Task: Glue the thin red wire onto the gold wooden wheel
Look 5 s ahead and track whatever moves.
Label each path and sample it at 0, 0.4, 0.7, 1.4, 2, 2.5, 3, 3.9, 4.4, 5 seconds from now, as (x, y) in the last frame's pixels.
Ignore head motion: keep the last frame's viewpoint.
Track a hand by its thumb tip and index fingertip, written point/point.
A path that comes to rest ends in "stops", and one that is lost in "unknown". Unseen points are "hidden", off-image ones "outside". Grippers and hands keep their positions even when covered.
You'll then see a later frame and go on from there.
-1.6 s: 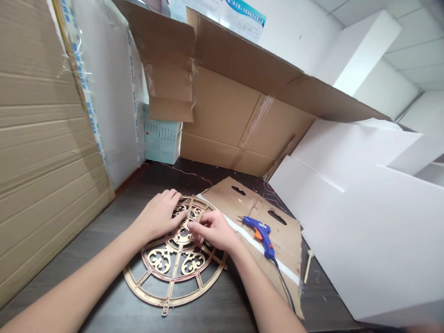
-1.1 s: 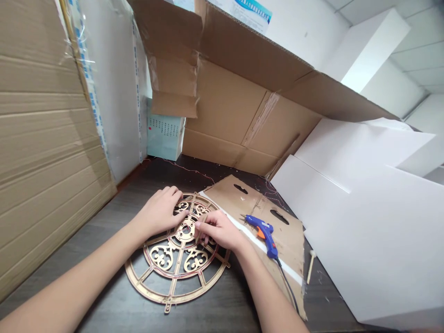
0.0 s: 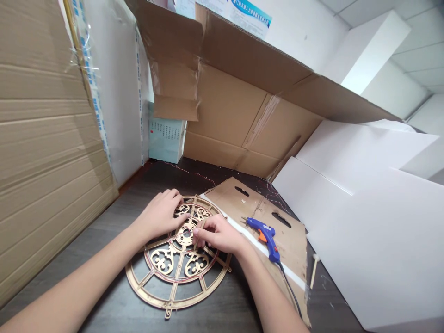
blue hot glue gun: (266, 232) (266, 232) (266, 232) (266, 232) (266, 232) (266, 232) (266, 232) (262, 230) (244, 243) (239, 245)
small wooden stick: (201, 225) (201, 225) (202, 224) (227, 203) (220, 202) (219, 217) (275, 214) hidden hidden hidden
gold wooden wheel: (182, 243) (182, 243) (182, 243) (182, 243) (182, 243) (182, 243) (182, 243) (179, 257) (179, 260) (178, 260)
left hand: (189, 213)/(183, 207) (185, 207)/(182, 206) (184, 208)/(182, 206) (187, 203)/(189, 207) (195, 221)/(193, 226) (195, 223)/(195, 228) (196, 218)/(195, 223) (184, 202)/(175, 211) stops
right hand: (190, 232)/(194, 246) (192, 229)/(193, 243) (192, 231)/(194, 244) (229, 201)/(222, 201) (214, 201)/(208, 212) (210, 214)/(208, 226) (273, 212)/(261, 211) (255, 240)/(262, 237) (242, 260)/(252, 261) (239, 262)/(244, 253)

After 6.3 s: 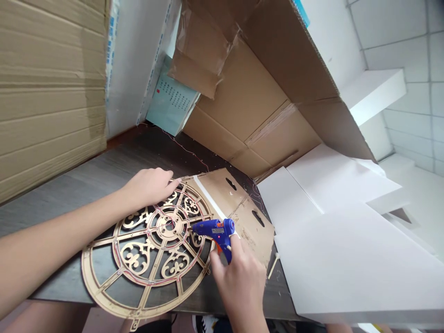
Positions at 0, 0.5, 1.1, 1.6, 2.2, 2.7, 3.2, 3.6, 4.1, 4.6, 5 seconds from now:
blue hot glue gun: (219, 231) (236, 235) (245, 226) (252, 237) stops
small wooden stick: hidden hidden hidden (200, 197) (170, 199) (170, 203) (171, 201) (169, 205) (167, 210) (167, 210) (163, 211)
gold wooden wheel: (162, 233) (162, 233) (162, 233) (141, 212) (133, 214) stops
left hand: (180, 180)/(167, 187) (180, 181)/(166, 188) (188, 189)/(172, 188) (189, 186)/(184, 178) (177, 179)/(173, 168) stops
right hand: (221, 248)/(226, 244) (229, 246)/(241, 247) (255, 227)/(243, 233) (187, 195)/(184, 205) (159, 201)/(161, 215) (161, 206)/(158, 214) (160, 207)/(159, 214) (157, 211)/(155, 217) (158, 216)/(154, 223) (157, 217)/(153, 224) (153, 217)/(150, 225)

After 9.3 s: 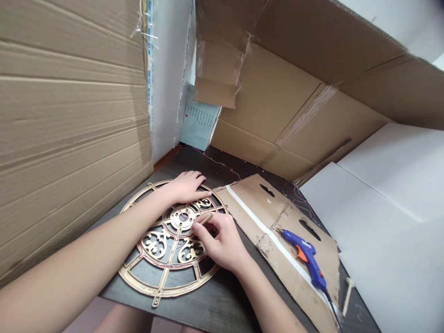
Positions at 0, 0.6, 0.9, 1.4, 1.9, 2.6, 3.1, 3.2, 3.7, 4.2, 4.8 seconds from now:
small wooden stick: (205, 220) (210, 217) (209, 218) (204, 221) (201, 220) (204, 219) (199, 222) (204, 219) (241, 196) (240, 195) (236, 197)
left hand: (212, 193)/(206, 180) (211, 193)/(205, 180) (211, 193)/(205, 180) (212, 193)/(206, 179) (212, 193)/(206, 179) (212, 194)/(206, 180) (213, 193)/(207, 180) (213, 193)/(206, 180) (218, 188)/(222, 193) (227, 198)/(222, 200) (219, 197)/(217, 200)
right hand: (196, 226)/(192, 234) (200, 224)/(197, 231) (200, 223)/(197, 232) (196, 227)/(192, 235) (192, 228)/(188, 236) (195, 225)/(191, 235) (191, 230)/(188, 240) (194, 224)/(191, 233) (237, 191)/(232, 195) (237, 190)/(230, 192) (230, 193)/(223, 191)

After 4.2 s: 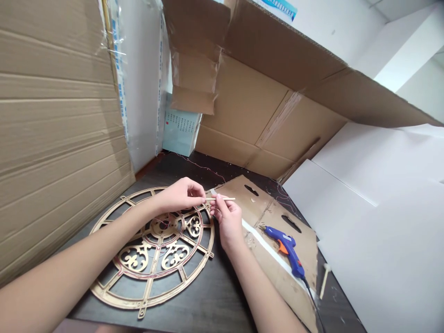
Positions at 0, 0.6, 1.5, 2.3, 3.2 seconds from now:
small wooden stick: (221, 199) (216, 201) (217, 197) (213, 206) (216, 213)
left hand: (208, 203)/(205, 205) (200, 203)/(199, 206) (204, 199)/(201, 201) (193, 188)/(185, 196) (183, 180)/(172, 185)
right hand: (217, 194)/(212, 197) (210, 198)/(205, 197) (216, 194)/(209, 194) (209, 199)/(213, 217) (211, 216)/(218, 228)

